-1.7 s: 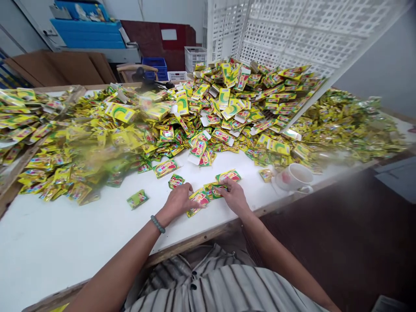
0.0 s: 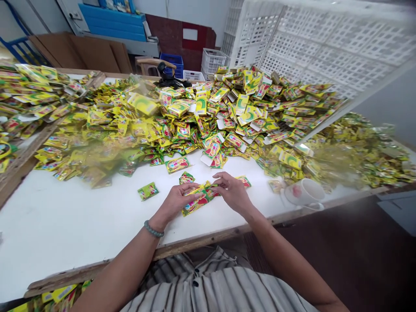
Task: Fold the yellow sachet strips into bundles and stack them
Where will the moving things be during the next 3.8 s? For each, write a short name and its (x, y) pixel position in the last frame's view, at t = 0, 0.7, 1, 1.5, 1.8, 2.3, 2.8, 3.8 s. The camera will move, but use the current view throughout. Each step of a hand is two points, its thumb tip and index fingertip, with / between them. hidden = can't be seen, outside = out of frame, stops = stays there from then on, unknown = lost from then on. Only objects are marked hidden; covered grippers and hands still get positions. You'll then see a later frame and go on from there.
yellow printed carton: (196, 202) (194, 199) (195, 198) (194, 193) (194, 195) stops
left hand: (203, 195)/(202, 187) (201, 189)/(199, 184) (201, 188)/(198, 182) (200, 190)/(197, 178) (201, 189)/(196, 180) (199, 186)/(191, 179) (197, 185)/(195, 178) (195, 183)/(193, 177)
right hand: (211, 187)/(211, 179) (205, 183)/(203, 171) (201, 187)/(200, 169) (203, 183)/(202, 189) (200, 187)/(198, 176) (200, 183)/(197, 180) (202, 189)/(197, 181) (208, 194)/(201, 189)

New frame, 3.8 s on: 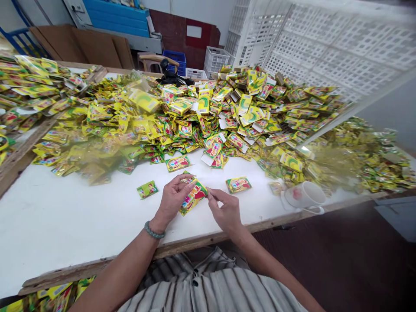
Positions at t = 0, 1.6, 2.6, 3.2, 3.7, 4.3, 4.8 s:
yellow printed carton: (239, 185) (203, 197) (163, 180) (168, 196) (154, 186) (164, 192) (163, 196)
yellow sachet: hidden hidden (194, 149) (193, 186) (172, 169) (178, 179) hidden
right hand: (209, 194)/(203, 189) (206, 190)/(210, 176) (199, 145)/(196, 148) (185, 178)/(183, 181) (185, 176)/(191, 172) (186, 175)/(186, 172) (183, 180)/(182, 172)

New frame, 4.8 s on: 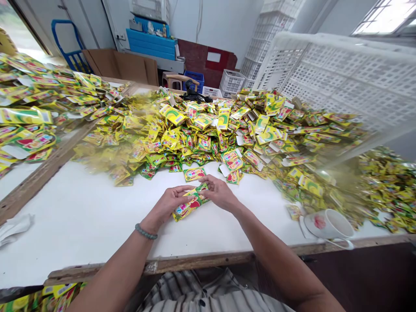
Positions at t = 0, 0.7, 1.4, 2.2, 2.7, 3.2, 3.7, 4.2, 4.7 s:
yellow printed carton: (187, 205) (190, 201) (193, 193) (192, 204) (194, 202) (192, 203) (194, 203) (192, 202) (195, 209)
left hand: (196, 197)/(196, 188) (198, 194)/(196, 184) (198, 191)/(192, 177) (199, 193)/(194, 184) (198, 191)/(197, 183) (197, 190)/(196, 183) (197, 189)/(195, 182) (196, 188)/(193, 179) (203, 200)/(202, 188)
right hand: (200, 191)/(200, 183) (202, 193)/(201, 186) (201, 188)/(202, 180) (199, 193)/(199, 193) (206, 191)/(199, 190) (200, 198)/(199, 188) (206, 191)/(198, 186) (200, 194)/(195, 183) (212, 202)/(207, 200)

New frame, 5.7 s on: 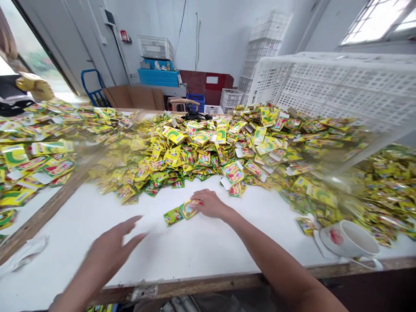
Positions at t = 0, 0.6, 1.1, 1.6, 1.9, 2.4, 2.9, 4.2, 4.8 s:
yellow printed carton: (190, 209) (196, 212) (199, 217) (192, 207) (194, 218) (188, 213) (189, 216) (195, 227) (199, 220)
yellow sachet: hidden hidden hidden (216, 189) (209, 203) (197, 197) (199, 201) hidden hidden
green sachet: hidden hidden hidden hidden hidden (206, 187) (219, 200) (213, 212) hidden
right hand: (191, 204)/(189, 198) (197, 159)/(191, 156) (202, 165)/(197, 154) (210, 186)/(210, 187) (207, 201)/(211, 201) (212, 190)/(206, 186) (218, 198)/(219, 195) (210, 212)/(211, 208) (206, 209)/(207, 200)

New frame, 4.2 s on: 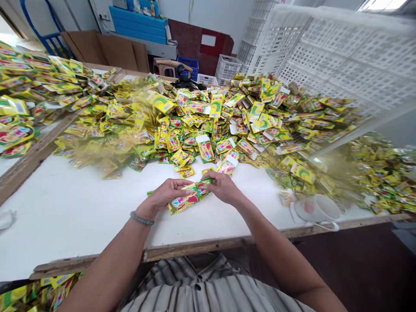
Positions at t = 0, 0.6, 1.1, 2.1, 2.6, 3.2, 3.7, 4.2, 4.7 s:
yellow printed carton: (185, 201) (189, 194) (190, 191) (190, 195) (175, 203) hidden hidden hidden hidden
yellow printed carton: (227, 166) (227, 166) (227, 166) (227, 166) (227, 166) (191, 194) (152, 174) (157, 179) (179, 200)
yellow sachet: hidden hidden hidden hidden hidden hidden hidden (194, 194) (190, 209)
left hand: (196, 193)/(197, 185) (198, 185)/(194, 178) (199, 185)/(195, 174) (197, 181)/(193, 176) (183, 195)/(184, 186) (162, 209)/(160, 191) (169, 175)/(162, 170) (174, 179)/(170, 171) (187, 192)/(187, 186)
right hand: (200, 187)/(201, 183) (197, 184)/(198, 175) (198, 182)/(197, 186) (200, 188)/(195, 182) (208, 176)/(208, 168) (197, 185)/(199, 172) (183, 156)/(192, 154) (203, 186)/(206, 186) (209, 185)/(211, 182)

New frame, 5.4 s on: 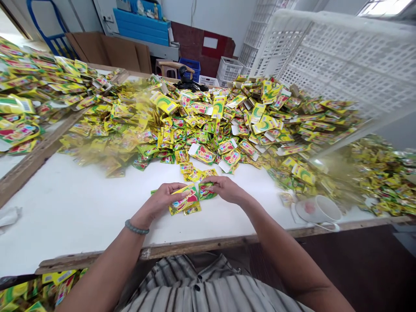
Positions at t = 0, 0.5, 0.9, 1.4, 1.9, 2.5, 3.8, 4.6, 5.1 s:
green sachet: (207, 190) (203, 186) (198, 178) (194, 181) hidden hidden hidden hidden hidden
yellow sachet: (209, 174) (209, 175) (209, 177) (208, 178) (202, 185) (199, 181) hidden hidden hidden
left hand: (190, 194)/(193, 190) (194, 197)/(195, 186) (190, 189)/(188, 177) (191, 189)/(189, 178) (193, 194)/(193, 182) (193, 192)/(193, 177) (191, 190)/(189, 178) (194, 191)/(191, 176) (194, 189)/(184, 178)
right hand: (206, 188)/(200, 185) (201, 186)/(201, 180) (213, 182)/(206, 173) (210, 179)/(211, 180) (200, 187)/(211, 190) (200, 180)/(204, 179) (183, 192)/(183, 192) (195, 186)/(193, 189) (194, 183)/(189, 185)

